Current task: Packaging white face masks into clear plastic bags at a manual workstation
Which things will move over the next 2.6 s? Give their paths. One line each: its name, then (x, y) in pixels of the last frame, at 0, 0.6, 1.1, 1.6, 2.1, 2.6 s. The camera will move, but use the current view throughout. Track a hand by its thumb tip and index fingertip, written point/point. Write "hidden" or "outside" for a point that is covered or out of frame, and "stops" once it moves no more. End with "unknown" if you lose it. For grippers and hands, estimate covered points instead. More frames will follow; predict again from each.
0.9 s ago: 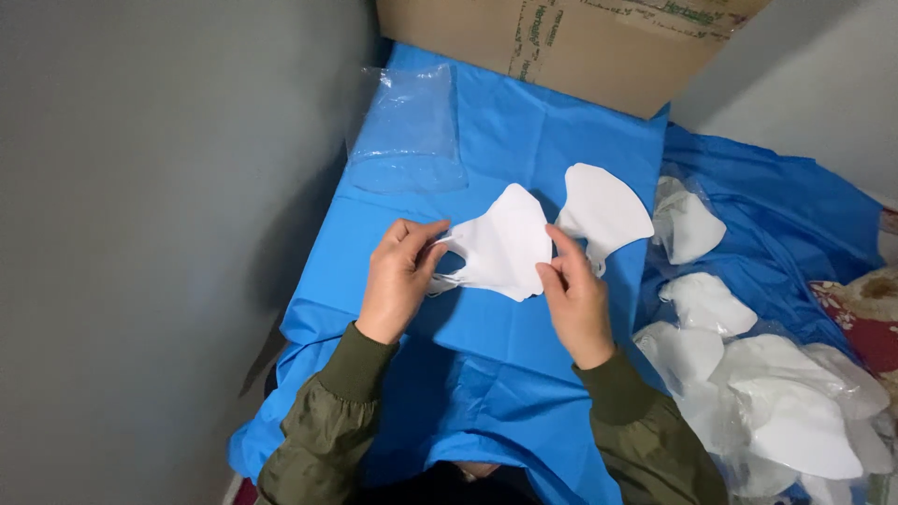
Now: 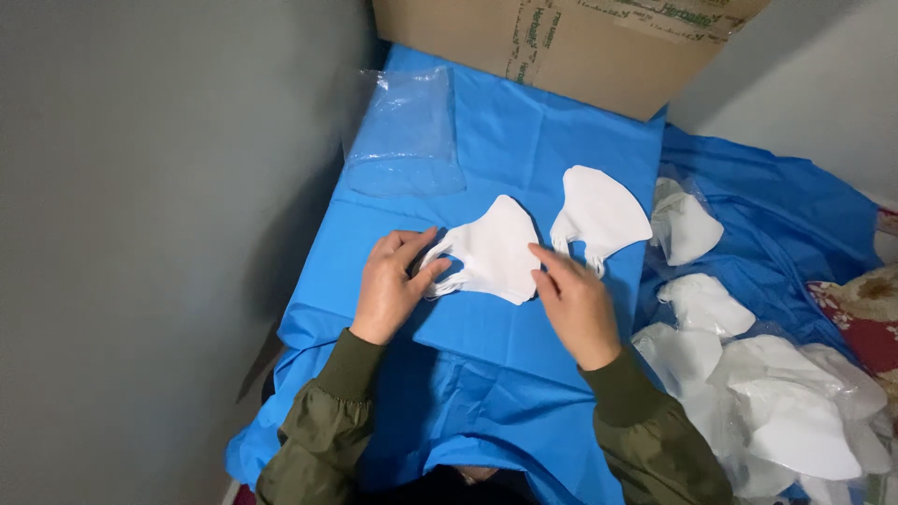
white face mask: (603, 210) (601, 206) (600, 209) (522, 241) (503, 246) (501, 246)
left hand: (447, 264)/(435, 231) (440, 252)/(431, 226) (440, 255)/(431, 228) (472, 271)/(453, 213) (443, 248)/(449, 226) (442, 250)/(444, 223)
right hand: (536, 269)/(528, 244) (608, 222)/(645, 185) (640, 206)/(643, 200) (571, 262)/(572, 231) (541, 262)/(539, 228) (536, 261)/(532, 233)

